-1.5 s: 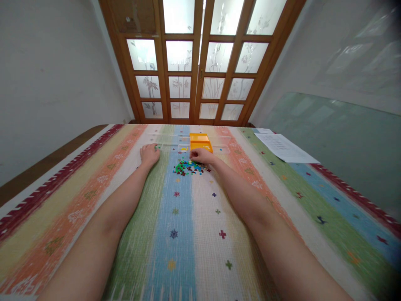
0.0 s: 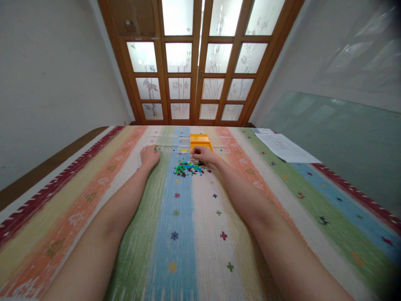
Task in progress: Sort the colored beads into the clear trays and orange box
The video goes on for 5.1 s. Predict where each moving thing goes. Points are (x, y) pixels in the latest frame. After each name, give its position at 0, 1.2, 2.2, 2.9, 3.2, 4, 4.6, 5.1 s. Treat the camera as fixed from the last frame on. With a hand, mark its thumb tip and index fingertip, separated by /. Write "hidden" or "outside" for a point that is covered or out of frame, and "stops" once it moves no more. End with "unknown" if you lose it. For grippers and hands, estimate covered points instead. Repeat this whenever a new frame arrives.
left hand: (158, 151)/(157, 147) (158, 151)/(158, 147) (159, 151)/(158, 147) (159, 151)/(158, 147) (159, 151)/(159, 147) (183, 161)/(187, 158) (182, 160)/(186, 159) (180, 159)/(183, 159)
right hand: (194, 157)/(194, 156) (187, 157)/(185, 157) (188, 160)/(183, 162) (188, 158)/(186, 159) (189, 157)/(188, 159) (192, 149)/(190, 148) (190, 148)/(188, 145) (189, 151)/(186, 151)

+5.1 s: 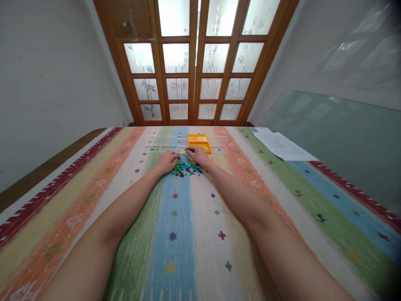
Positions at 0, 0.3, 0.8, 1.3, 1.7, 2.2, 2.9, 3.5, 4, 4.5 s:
right hand: (187, 151)/(184, 151) (184, 158)/(183, 158) (189, 152)/(188, 153) (198, 147)/(195, 147) (196, 160)/(193, 161) (194, 162)/(192, 162) (190, 153)/(189, 152) (191, 149)/(188, 146) (199, 157)/(199, 154) (210, 171)/(209, 168)

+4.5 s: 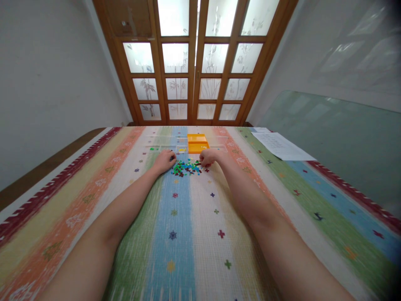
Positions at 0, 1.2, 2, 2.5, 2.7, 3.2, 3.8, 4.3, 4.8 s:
right hand: (209, 170)/(208, 168) (188, 149)/(190, 149) (187, 151)/(185, 151) (182, 165)/(178, 166) (181, 165)/(178, 167) (182, 167)/(179, 168) (182, 165)/(181, 166) (200, 145)/(199, 145) (202, 144)/(200, 142)

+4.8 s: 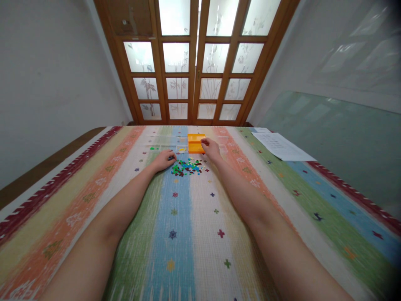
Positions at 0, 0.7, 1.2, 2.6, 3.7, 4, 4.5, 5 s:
right hand: (203, 144)/(200, 142) (193, 157)/(192, 157) (202, 146)/(201, 146) (191, 159)/(189, 159) (201, 144)/(200, 143) (203, 143)/(201, 141) (193, 155)/(190, 155) (192, 158)/(191, 158)

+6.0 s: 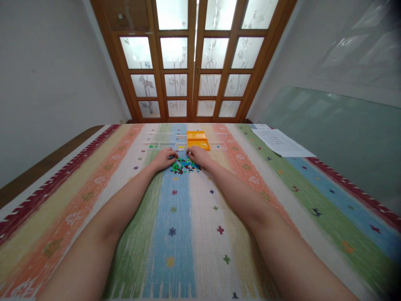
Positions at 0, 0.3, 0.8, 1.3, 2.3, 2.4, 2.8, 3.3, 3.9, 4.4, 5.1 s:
left hand: (176, 160)/(178, 159) (176, 159)/(177, 159) (167, 149)/(167, 148) (152, 144)/(152, 140) (171, 167)/(173, 166) (172, 167)/(172, 166) (172, 167)/(173, 166) (164, 146)/(162, 145) (163, 146)/(162, 144) (166, 148)/(167, 147) (184, 163)/(186, 158)
right hand: (190, 155)/(187, 155) (191, 152)/(190, 152) (203, 144)/(200, 141) (198, 146)/(195, 146) (193, 149)/(190, 149) (193, 149)/(190, 149) (193, 149)/(190, 149) (192, 150)/(190, 150) (187, 152)/(185, 152) (172, 173)/(173, 163) (201, 158)/(198, 156)

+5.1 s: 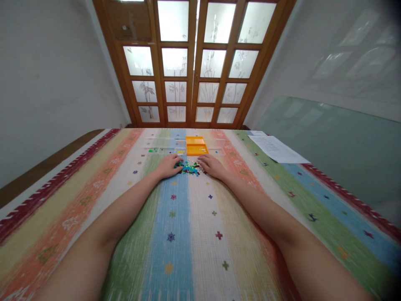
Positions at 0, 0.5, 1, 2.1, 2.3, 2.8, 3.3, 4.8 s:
left hand: (183, 167)/(184, 162) (192, 174)/(194, 165) (190, 175)/(193, 163) (186, 170)/(186, 159) (186, 169)/(186, 159) (186, 168)/(188, 163) stops
right hand: (200, 162)/(197, 161) (206, 158)/(203, 158) (197, 172)/(193, 163) (199, 162)/(199, 167) (201, 161)/(202, 167) (199, 163)/(197, 166) (199, 163)/(199, 167) (198, 172)/(196, 171)

